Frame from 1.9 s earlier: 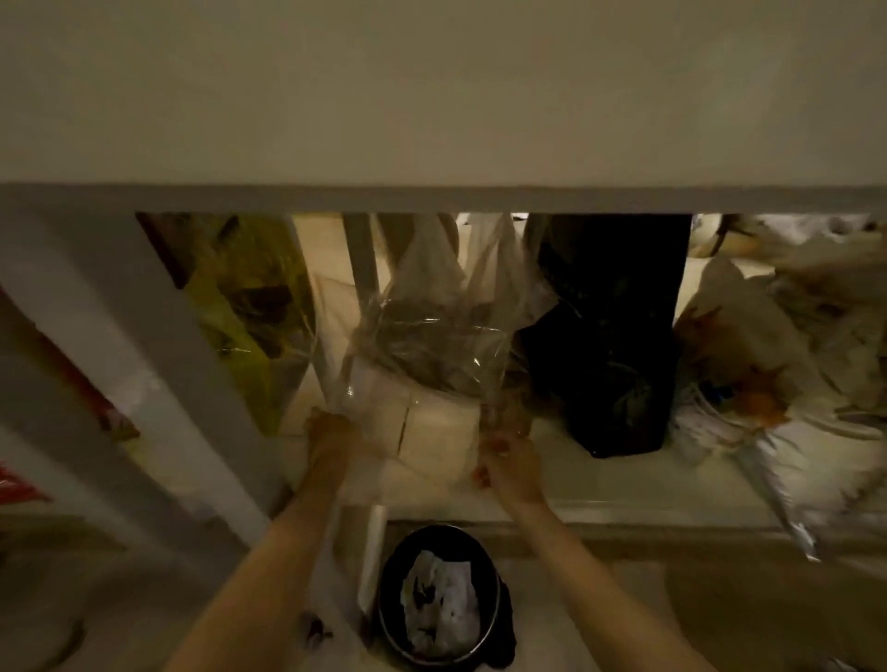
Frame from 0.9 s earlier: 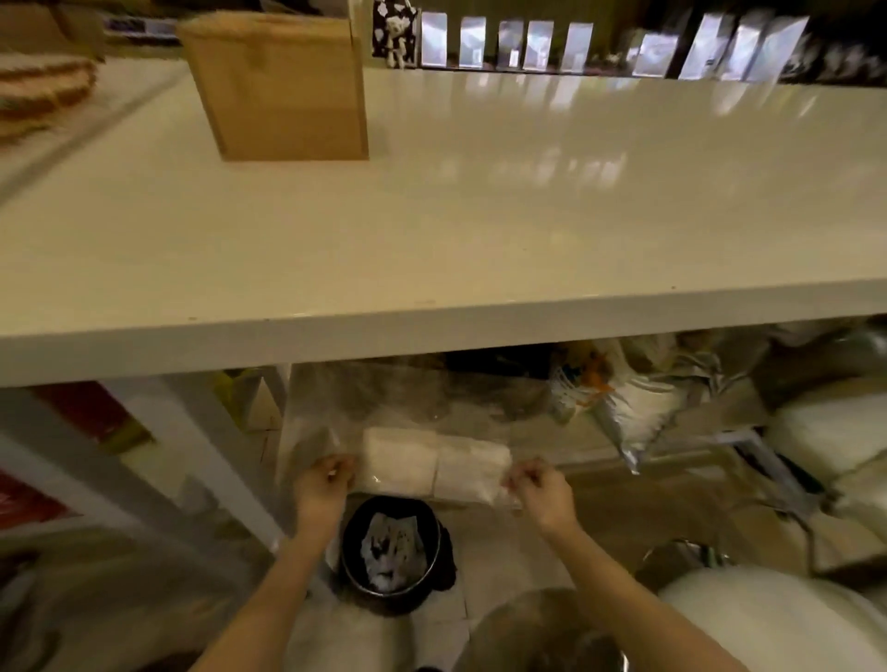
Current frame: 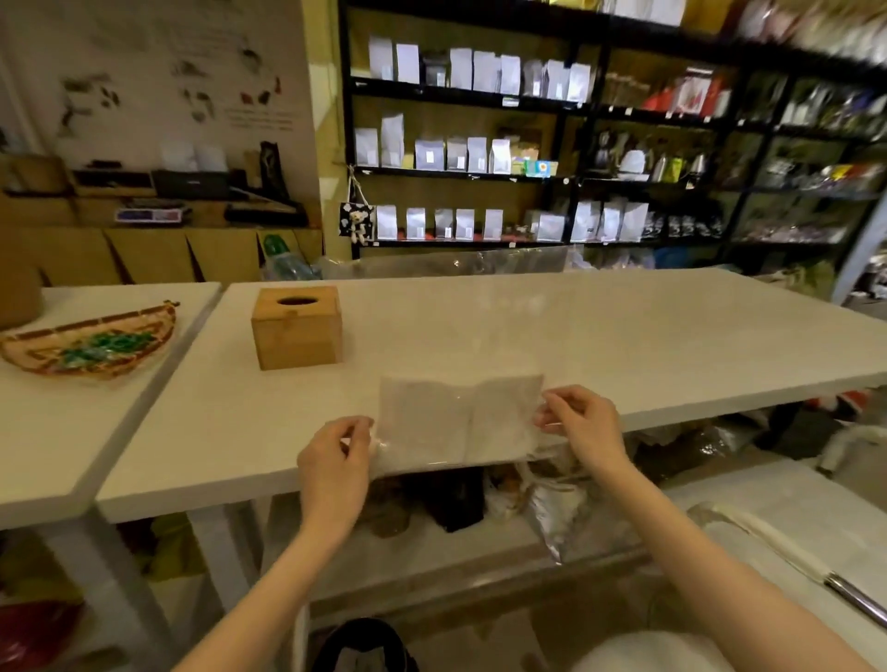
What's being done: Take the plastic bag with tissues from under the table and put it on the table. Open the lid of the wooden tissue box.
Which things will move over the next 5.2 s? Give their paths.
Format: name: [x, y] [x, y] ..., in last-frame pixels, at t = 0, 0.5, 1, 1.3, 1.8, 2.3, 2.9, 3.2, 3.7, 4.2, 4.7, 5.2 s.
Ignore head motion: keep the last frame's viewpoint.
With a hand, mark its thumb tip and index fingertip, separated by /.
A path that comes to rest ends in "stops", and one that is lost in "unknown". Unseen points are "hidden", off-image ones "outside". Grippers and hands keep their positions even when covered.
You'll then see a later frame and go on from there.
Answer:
clear plastic bag: [455, 395] [425, 320] [419, 355] [421, 353] [428, 354] [426, 356] [425, 372] [423, 360] stops
stack of white tissues: [423, 423] [397, 345] [399, 353] [397, 352] [405, 354] [406, 345] [400, 344] [398, 336] stops
stack of white tissues: [504, 418] [466, 340] [458, 344] [457, 342] [465, 344] [460, 337] [454, 339] [452, 324] stops
wooden tissue box lid with oval hole: [297, 302] [297, 302] [297, 302] [297, 302] [297, 302] [297, 302] [297, 302] [297, 302] [298, 299] [294, 303] [289, 271] [293, 269]
left hand: [361, 417]/[366, 410] [351, 326]/[357, 330] [352, 347]/[347, 361] [410, 295]/[393, 313] [447, 294]/[459, 331] [446, 304]/[448, 340] [425, 354]/[411, 332] [415, 321]/[406, 294] [312, 312]/[280, 274] [295, 313]/[279, 285] [281, 257]/[276, 282] [272, 252]/[271, 268]
right hand: [548, 396]/[542, 399] [504, 329]/[499, 331] [488, 345]/[490, 343] [487, 341]/[490, 339] [501, 316]/[504, 316] [513, 320]/[503, 348] [461, 356]/[455, 332] [449, 322]/[442, 311] [315, 317]/[313, 278] [314, 315]/[308, 285] [301, 258]/[326, 292] [311, 236]/[304, 275]

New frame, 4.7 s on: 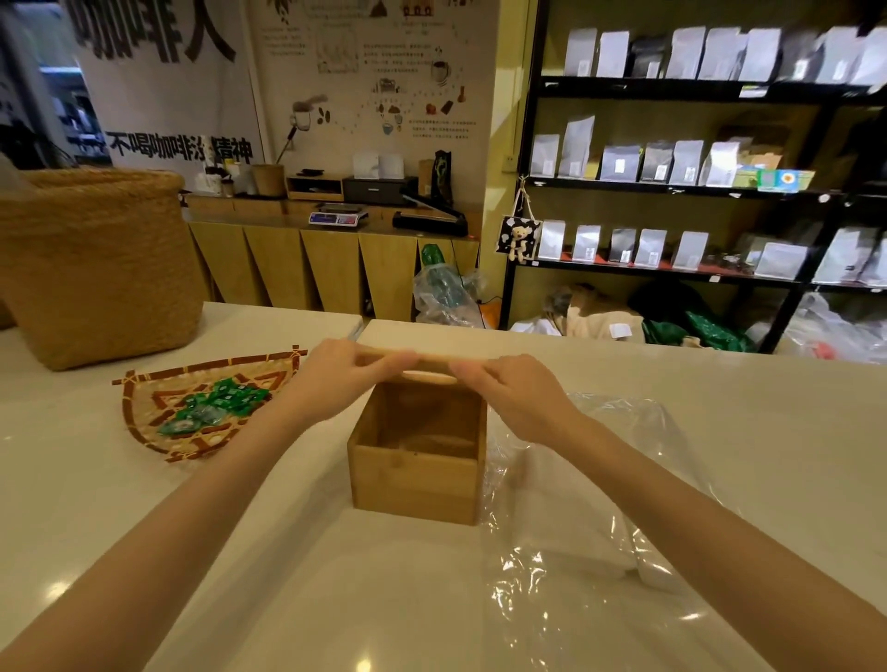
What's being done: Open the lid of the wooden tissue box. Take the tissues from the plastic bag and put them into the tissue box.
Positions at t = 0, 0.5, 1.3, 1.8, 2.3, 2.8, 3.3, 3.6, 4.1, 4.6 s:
clear plastic bag: [617, 540] [617, 540] [624, 566] [641, 560] [669, 563] [631, 538] [633, 557] [631, 558] [636, 566] [642, 524]
stack of white tissues: [571, 520] [571, 520] [571, 520] [571, 520] [571, 520] [619, 528] [668, 622] outside outside [633, 517]
left hand: [417, 349]/[408, 370] [410, 327]/[408, 340] [641, 657]/[647, 607] [680, 664]/[680, 649] [693, 624]/[704, 594] [546, 474]/[538, 441] [552, 496]/[567, 467] [547, 496]/[565, 470] [605, 508]/[613, 482] [598, 498]/[601, 503]
right hand: [446, 357]/[475, 410] [468, 308]/[448, 358] [569, 492]/[619, 447] [668, 503]/[666, 452] [682, 668]/[640, 587] [610, 604]/[589, 502] outside/[655, 610] outside outside [703, 519]/[656, 486]

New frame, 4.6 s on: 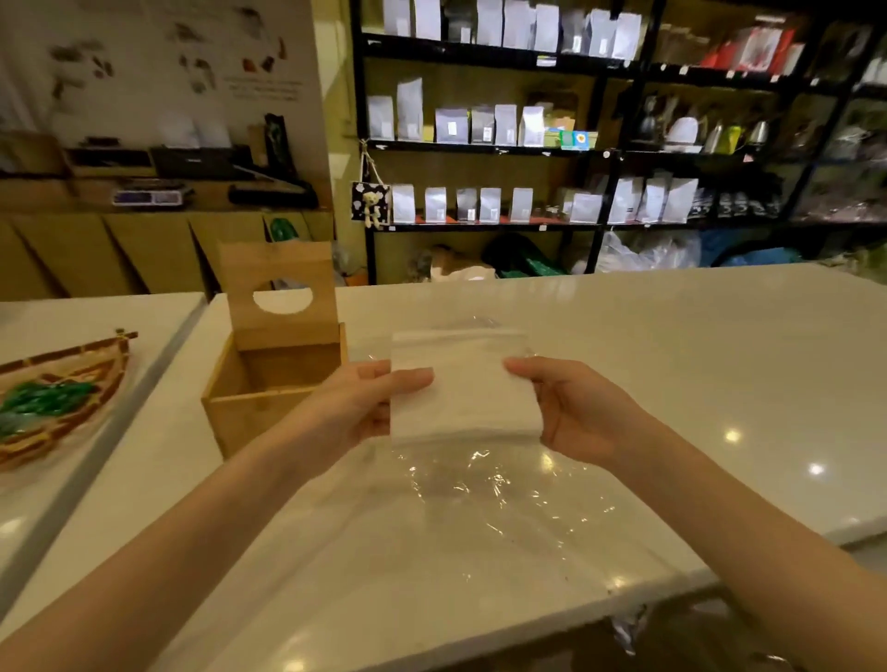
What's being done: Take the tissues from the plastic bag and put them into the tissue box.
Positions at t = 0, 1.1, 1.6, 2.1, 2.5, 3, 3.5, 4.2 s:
clear plastic bag: [485, 464] [485, 464] [485, 464] [485, 464] [485, 464] [485, 464] [485, 464] [467, 447]
stack of white tissues: [463, 385] [277, 357] [288, 374] [294, 386] [296, 389] [293, 392] [289, 389] [305, 377]
left hand: [434, 376]/[438, 381] [240, 304]/[228, 325] [254, 329]/[248, 339] [266, 357]/[249, 372] [261, 357]/[243, 359] [245, 387]/[248, 368] [244, 380]/[239, 365] [583, 463]/[598, 397]
right hand: [505, 368]/[479, 361] [308, 314]/[327, 327] [313, 328]/[327, 334] [325, 349]/[335, 344] [342, 347]/[339, 341] [349, 376]/[346, 368] [305, 388]/[321, 378] [600, 416]/[583, 391]

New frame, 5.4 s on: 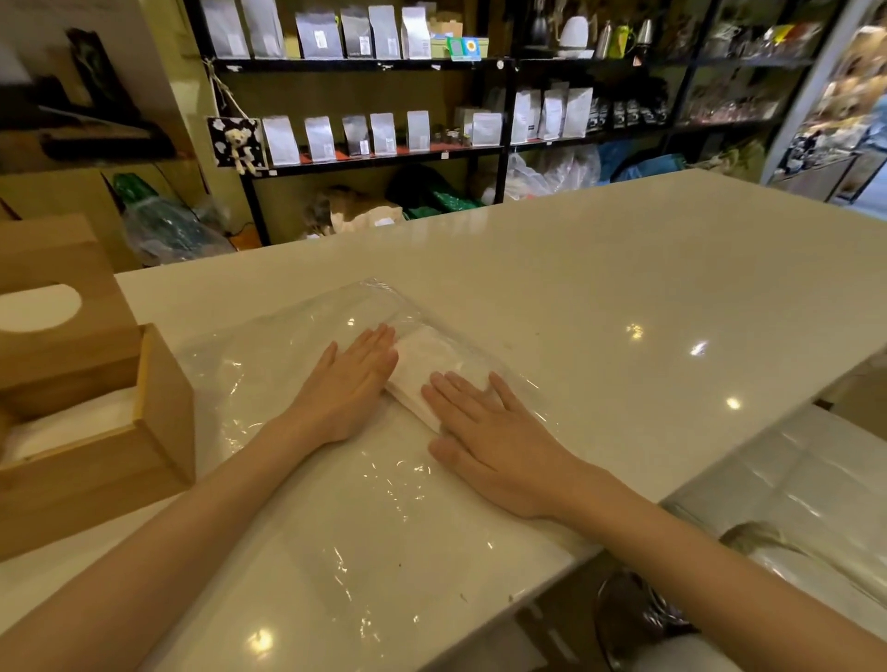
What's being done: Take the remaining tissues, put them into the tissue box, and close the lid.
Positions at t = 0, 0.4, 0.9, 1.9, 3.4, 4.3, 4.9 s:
stack of white tissues: [437, 374] [485, 458] [524, 535] [297, 344] outside [62, 406] [66, 418]
left hand: [388, 357]/[393, 326] [399, 369]/[399, 336] [399, 367]/[400, 336] [196, 328]/[322, 356] outside [1, 374]/outside [34, 395]/[6, 409]
right hand: [440, 440]/[423, 377] [498, 558]/[474, 467] [570, 595]/[528, 551] [363, 286]/[337, 256] [61, 331]/[65, 329] [108, 357]/[130, 359] [127, 358]/[138, 368]

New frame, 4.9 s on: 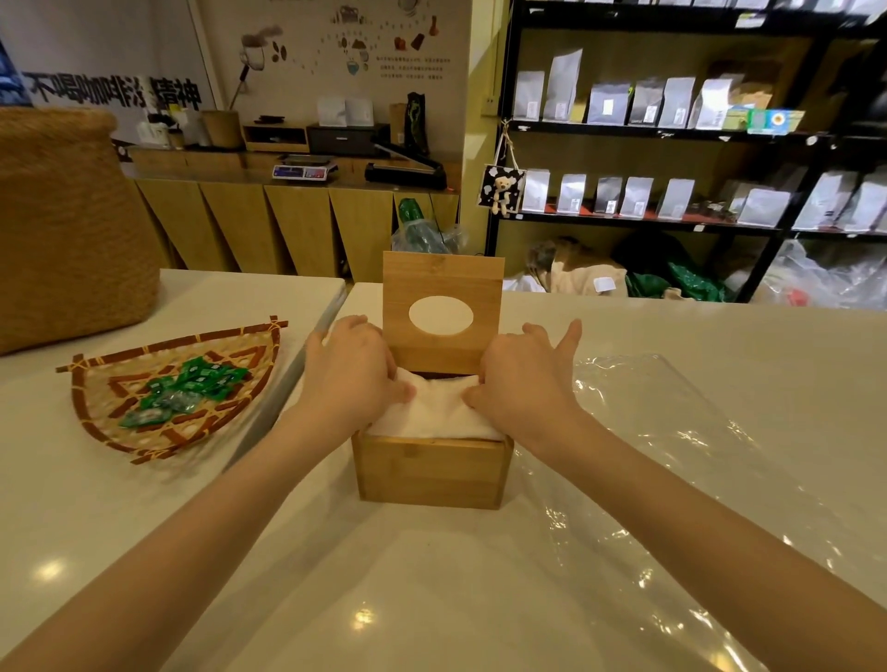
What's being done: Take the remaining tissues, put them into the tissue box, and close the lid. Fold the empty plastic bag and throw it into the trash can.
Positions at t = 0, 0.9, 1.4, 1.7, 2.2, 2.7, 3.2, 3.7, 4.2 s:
clear plastic bag: [658, 506] [658, 506] [658, 506] [658, 506] [658, 506] [658, 506] [658, 506] [661, 540] [674, 507]
wooden tissue box lid with oval hole: [441, 314] [441, 314] [441, 314] [441, 314] [440, 317] [431, 379] [432, 389] stops
left hand: [415, 381]/[393, 383] [421, 418]/[412, 369] [380, 418]/[406, 388] [411, 344]/[396, 330] [441, 320]/[421, 231] [426, 453]/[414, 383] [534, 488]/[515, 430] [624, 501]/[564, 439] [625, 469]/[580, 385]
right hand: [481, 375]/[493, 388] [476, 434]/[504, 421] [493, 427]/[503, 418] [469, 350]/[475, 329] [474, 312]/[461, 239] [470, 458]/[449, 402] [532, 452]/[517, 383] [753, 482]/[799, 472] [796, 474]/[801, 431]

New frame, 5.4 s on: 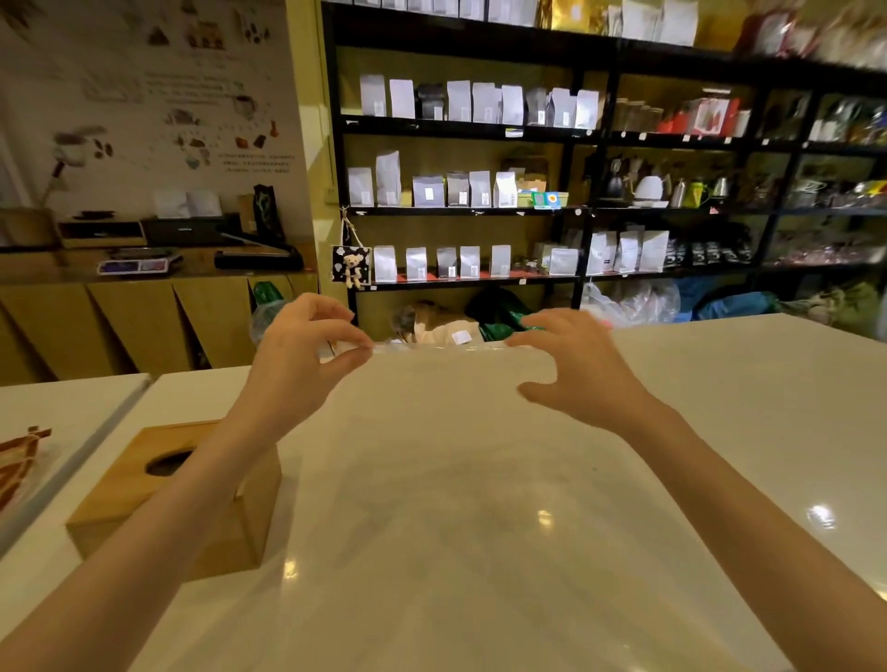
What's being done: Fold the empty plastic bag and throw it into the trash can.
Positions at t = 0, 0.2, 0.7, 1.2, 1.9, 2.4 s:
clear plastic bag: [441, 353] [422, 330] [459, 377] [431, 428] outside outside
left hand: [366, 348]/[371, 339] [382, 305]/[371, 259] [388, 367]/[390, 352] [340, 371]/[343, 347] outside outside
right hand: [513, 382]/[504, 340] [476, 346]/[464, 338] [515, 335]/[511, 320] [501, 365]/[487, 355] [529, 539]/[512, 545] outside

